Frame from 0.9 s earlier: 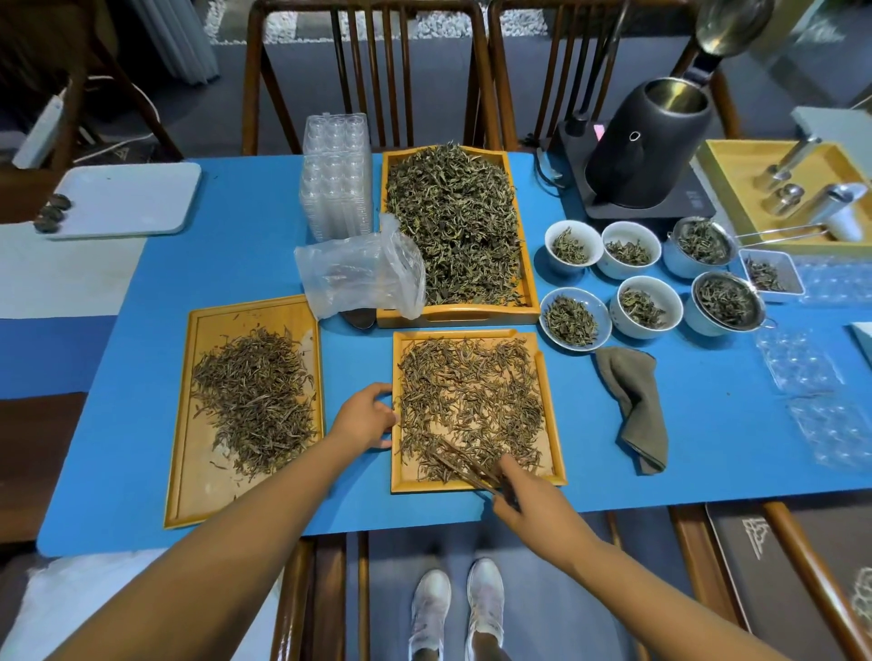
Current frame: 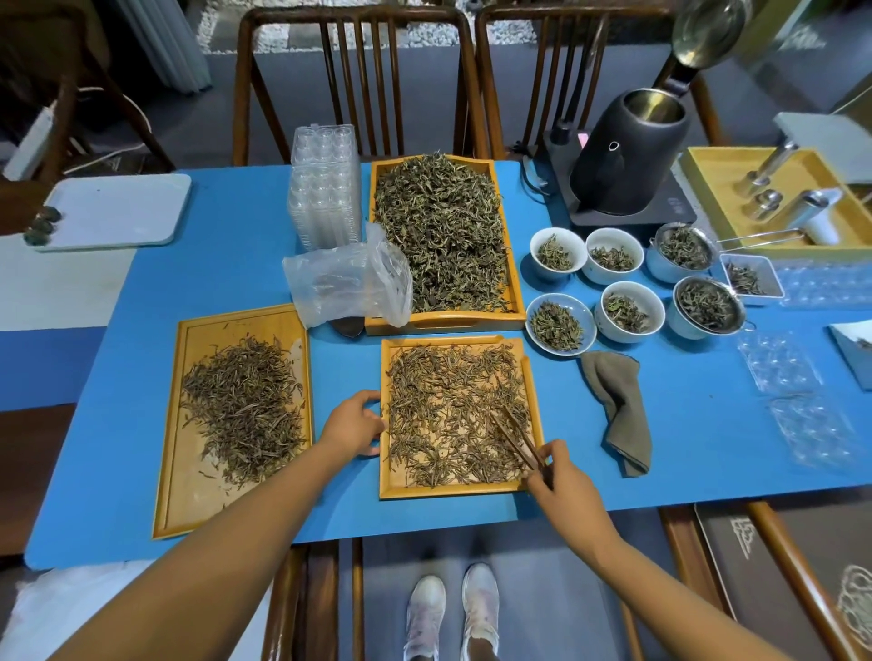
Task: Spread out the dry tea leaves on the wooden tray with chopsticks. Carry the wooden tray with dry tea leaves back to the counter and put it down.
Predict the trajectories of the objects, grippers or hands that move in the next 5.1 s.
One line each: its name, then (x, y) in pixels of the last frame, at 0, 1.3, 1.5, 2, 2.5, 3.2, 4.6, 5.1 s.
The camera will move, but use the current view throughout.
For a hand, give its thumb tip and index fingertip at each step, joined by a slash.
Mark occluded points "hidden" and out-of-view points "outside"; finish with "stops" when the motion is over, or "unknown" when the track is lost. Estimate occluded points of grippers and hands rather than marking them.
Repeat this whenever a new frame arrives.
square wooden tray of dry tea leaves: (458, 416) (458, 416) (458, 416) (458, 416) (458, 416) (458, 416) (492, 392) (507, 356)
brown wooden chopsticks: (522, 443) (658, 382) (680, 392) (667, 400) (664, 401) (687, 412) stops
left hand: (380, 426)/(378, 395) (379, 424)/(376, 398) (380, 424)/(377, 398) (379, 422)/(376, 397) (380, 422)/(379, 397) (384, 423)/(379, 399) (402, 371)/(411, 379) (398, 320)/(402, 340)
right hand: (529, 469)/(539, 465) (653, 407)/(664, 398) (676, 414)/(690, 407) (660, 419)/(673, 418) (655, 416)/(674, 411) (551, 390)/(554, 378) (582, 384)/(572, 379) (618, 340)/(604, 343)

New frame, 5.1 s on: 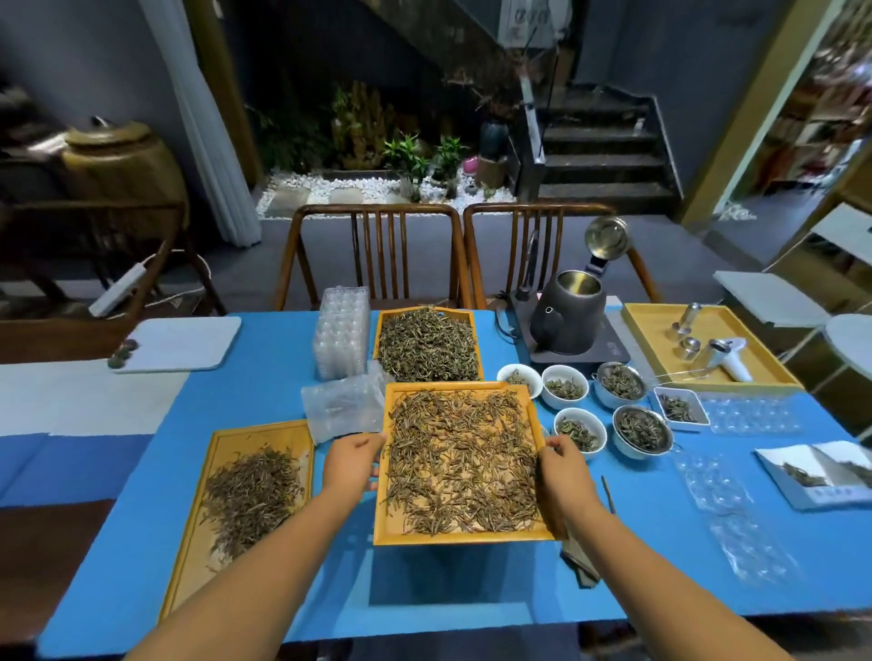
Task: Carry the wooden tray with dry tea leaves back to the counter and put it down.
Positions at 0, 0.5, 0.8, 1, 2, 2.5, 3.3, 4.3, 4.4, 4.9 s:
square wooden tray of dry tea leaves: (462, 462) (375, 522) outside outside hidden hidden hidden hidden hidden hidden
left hand: (384, 433)/(385, 448) (252, 532)/(266, 546) outside outside unknown
right hand: (545, 451)/(534, 454) (466, 465)/(457, 466) (317, 565)/(310, 577) outside unknown

